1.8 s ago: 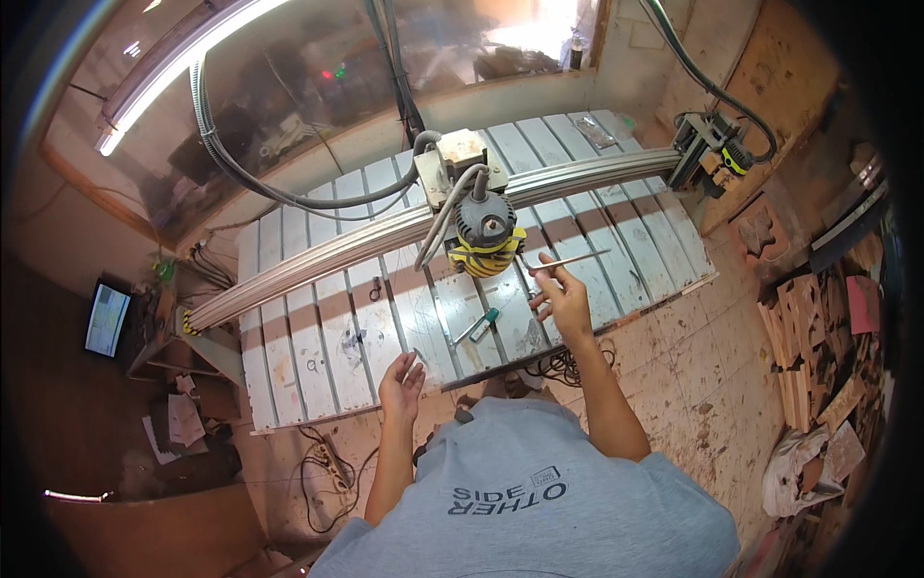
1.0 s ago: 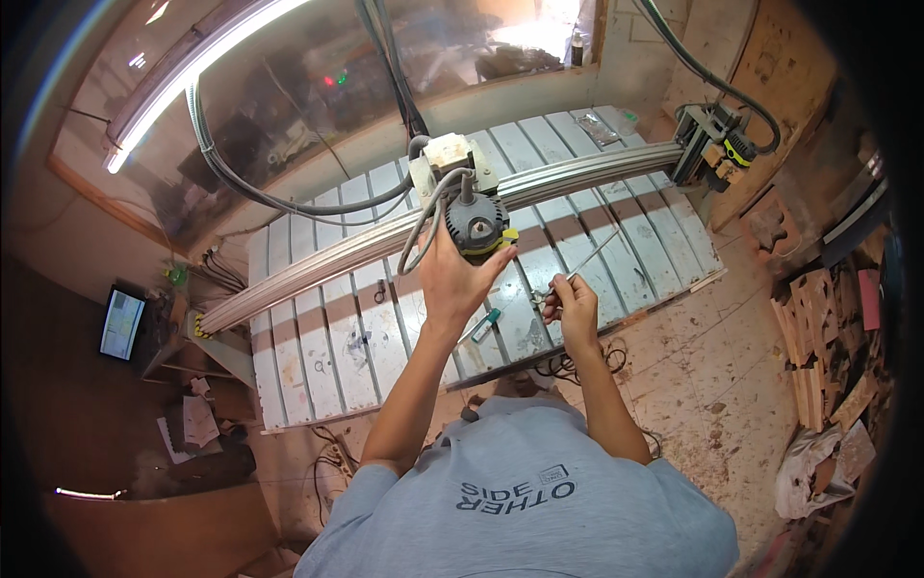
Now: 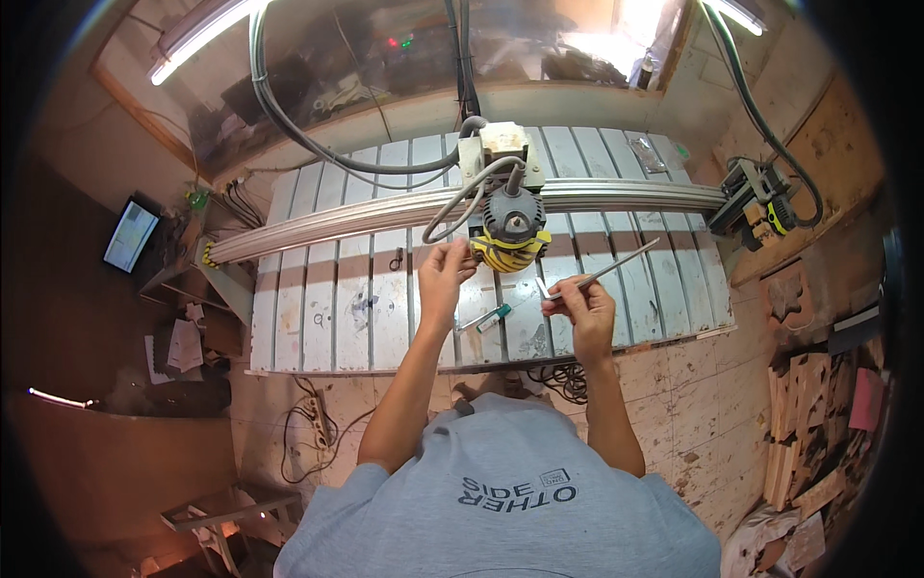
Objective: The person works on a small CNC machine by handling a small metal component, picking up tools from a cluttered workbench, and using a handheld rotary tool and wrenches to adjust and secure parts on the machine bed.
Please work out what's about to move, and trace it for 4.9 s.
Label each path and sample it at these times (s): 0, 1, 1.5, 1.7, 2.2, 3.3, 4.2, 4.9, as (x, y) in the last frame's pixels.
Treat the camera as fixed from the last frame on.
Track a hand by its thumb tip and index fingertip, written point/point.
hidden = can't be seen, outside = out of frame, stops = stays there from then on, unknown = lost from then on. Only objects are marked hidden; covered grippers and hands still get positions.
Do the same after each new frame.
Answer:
long L-shaped hex key: (596, 275) (532, 274) (453, 305) (529, 322) (604, 289) (488, 336) (478, 321) (481, 327)
left hand: (462, 242)/(466, 248) (485, 260)/(488, 263) (461, 250)/(476, 260) (467, 238)/(481, 258) (470, 233)/(480, 255) (477, 283)/(482, 284) (472, 276)/(480, 279) (478, 272)/(485, 274)
right hand: (569, 285)/(559, 288) (515, 272)/(508, 271) (476, 311)/(475, 302) (529, 330)/(529, 322) (595, 308)/(594, 309) (493, 355)/(489, 367) (474, 355)/(484, 366) (482, 363)/(476, 370)

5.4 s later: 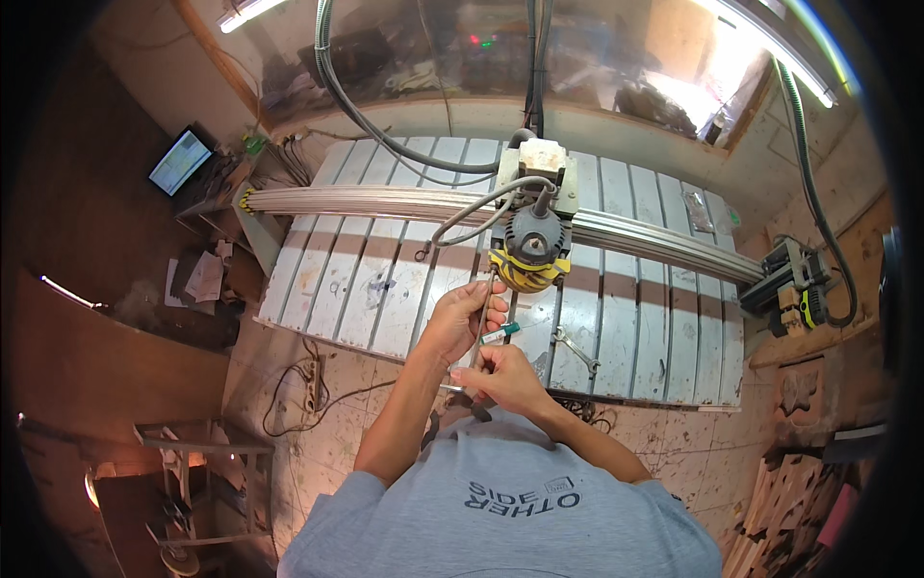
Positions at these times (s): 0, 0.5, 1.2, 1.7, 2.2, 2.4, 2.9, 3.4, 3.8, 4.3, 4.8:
long L-shaped hex key: (479, 332) (522, 346) (588, 342) (586, 349) (580, 349) (577, 349) (574, 344) (644, 357) stops
left hand: (483, 282)/(499, 287) (507, 307)/(516, 318) (550, 300)/(557, 305) (549, 305)/(558, 313) (548, 304)/(553, 313) (548, 304)/(552, 313) (544, 301)/(556, 309) (466, 314)/(470, 320) (461, 341)/(458, 337) (466, 322)/(455, 305) (516, 273)/(504, 212)
right hand: (455, 372)/(476, 383) (477, 397)/(485, 411) (537, 378)/(529, 401) (523, 385)/(524, 404) (533, 378)/(527, 400) (530, 375)/(522, 397) (518, 376)/(523, 396) (618, 368)/(623, 381) (633, 361)/(632, 379) (623, 343)/(640, 341) (527, 276)/(557, 221)

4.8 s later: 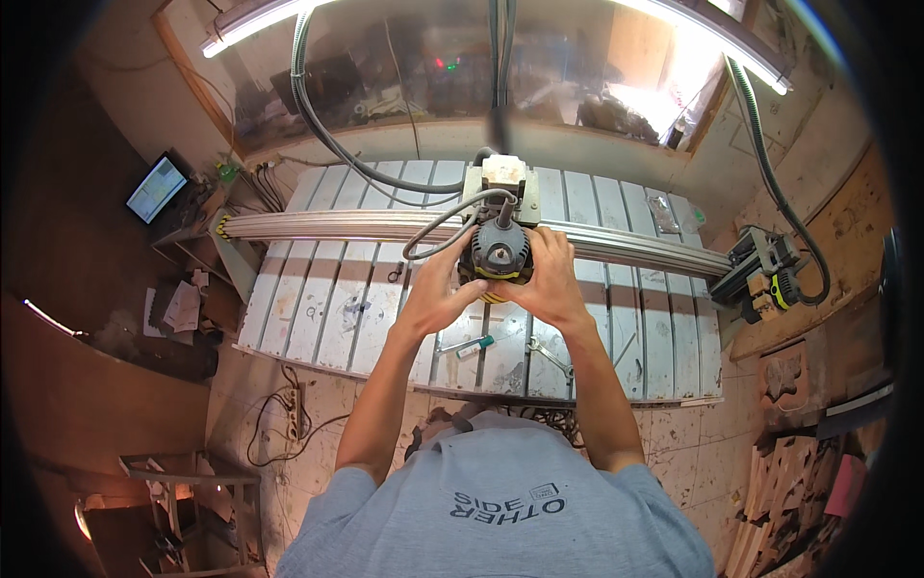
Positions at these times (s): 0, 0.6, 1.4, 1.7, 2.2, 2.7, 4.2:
gray and yellow router motor: (500, 250) (503, 225) (550, 344) (513, 384) (528, 334) (521, 333) (510, 336)
smaller silver wrench: (459, 345) (459, 345) (459, 345) (459, 345) (459, 345) (456, 365) (461, 363)
larger silver wrench: (552, 358) (552, 358) (552, 358) (552, 358) hidden hidden (557, 386)
clear bit case with green cap: (475, 345) (475, 345) (475, 345) (475, 345) (475, 345) (467, 368) (467, 369)
left hand: (485, 284)/(470, 228) (493, 243)/(469, 211) (442, 323)/(450, 315) (432, 350)/(437, 341) (465, 361)/(455, 336) (448, 375)/(449, 361) (451, 376)/(454, 361)
right hand: (496, 287)/(522, 232) (493, 254)/(521, 209) (558, 383)/(551, 307) (517, 406)/(502, 364) (517, 358)/(507, 321) (509, 352)/(497, 320) (556, 405)/(564, 406)

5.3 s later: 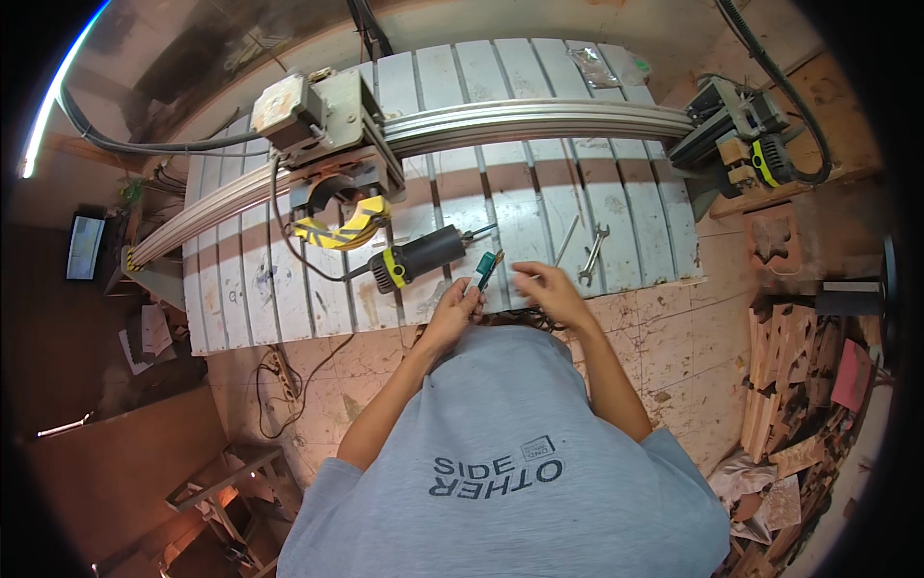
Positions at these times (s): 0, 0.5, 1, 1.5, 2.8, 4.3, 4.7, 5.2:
smaller silver wrench: (484, 275) (562, 254) (542, 251) (500, 254) (473, 206) hidden (467, 260) (470, 275)
clear bit case with green cap: (481, 270) (514, 244) (523, 240) stops
left hand: (478, 287)/(483, 290) (518, 259)/(504, 264) (509, 271)/(500, 278) (452, 266)/(443, 232) (451, 266)/(441, 228) (450, 267)/(438, 229) (448, 265)/(437, 229) (443, 261)/(433, 225)
right hand: (521, 274)/(521, 280) (561, 241)/(551, 250) (540, 245)/(530, 253) (506, 265)/(504, 256) (489, 227)/(479, 221) (469, 240)/(471, 236) (477, 270)/(485, 270) (529, 253)/(538, 255)

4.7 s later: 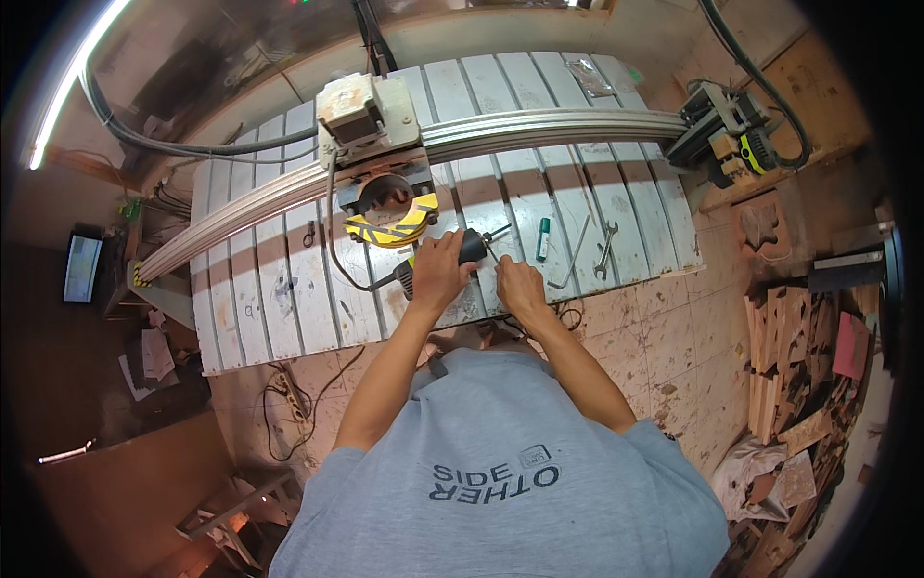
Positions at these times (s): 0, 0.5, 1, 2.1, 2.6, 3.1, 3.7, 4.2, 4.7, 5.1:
larger silver wrench: (605, 250) (605, 250) (607, 249) (529, 249) (508, 243) (492, 228) (497, 235) (513, 258) (506, 261) (504, 254)
left hand: (473, 266)/(461, 232) (468, 263)/(457, 229) (495, 263)/(452, 240) stops
right hand: (499, 271)/(506, 270) (548, 251)/(555, 253) (597, 262)/(611, 261) (532, 261)/(537, 262) (515, 243)/(520, 239) (502, 219)/(504, 227) (506, 230)/(509, 225) (518, 263)/(528, 262) (509, 266)/(516, 268) (507, 259)/(513, 261)

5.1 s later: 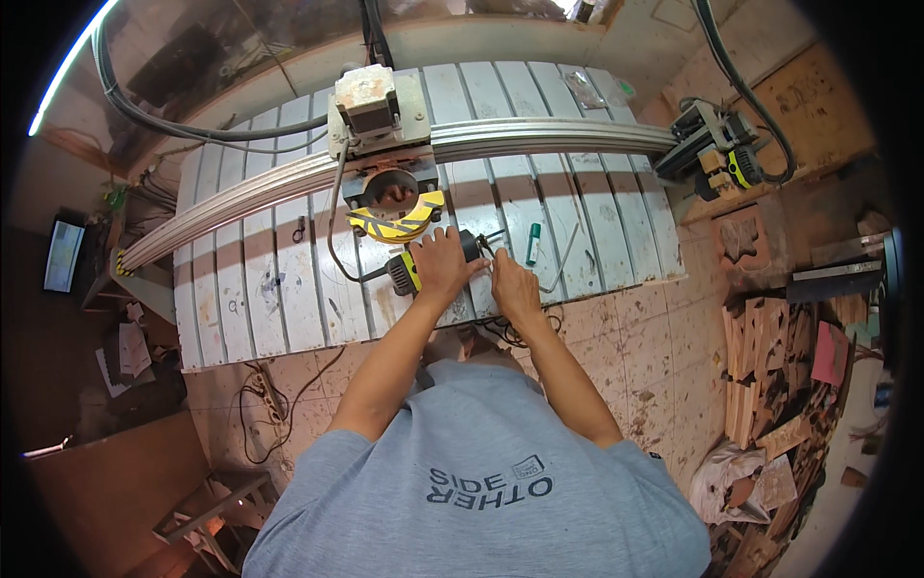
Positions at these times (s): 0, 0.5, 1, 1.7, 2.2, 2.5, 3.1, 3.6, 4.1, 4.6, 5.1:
larger silver wrench: (494, 257) (496, 255) (494, 261) (494, 263) (492, 266) (492, 265) (490, 267) (491, 264) (500, 248) (483, 234) (476, 232)
left hand: (485, 265)/(449, 241) (476, 268)/(449, 241) (469, 277)/(451, 251) (468, 280)/(449, 256) (469, 281)/(450, 255) (471, 277)/(451, 252) (469, 275)/(449, 252) (490, 265)/(454, 243) stops
right hand: (496, 262)/(502, 264) (501, 245)/(509, 248) (516, 259)/(512, 243) (507, 259)/(520, 232) (505, 261)/(517, 236) (505, 264)/(518, 236) (500, 268)/(505, 256) (495, 272)/(502, 275) (508, 253)/(516, 255) (494, 223)/(492, 222) (484, 224)/(482, 223)

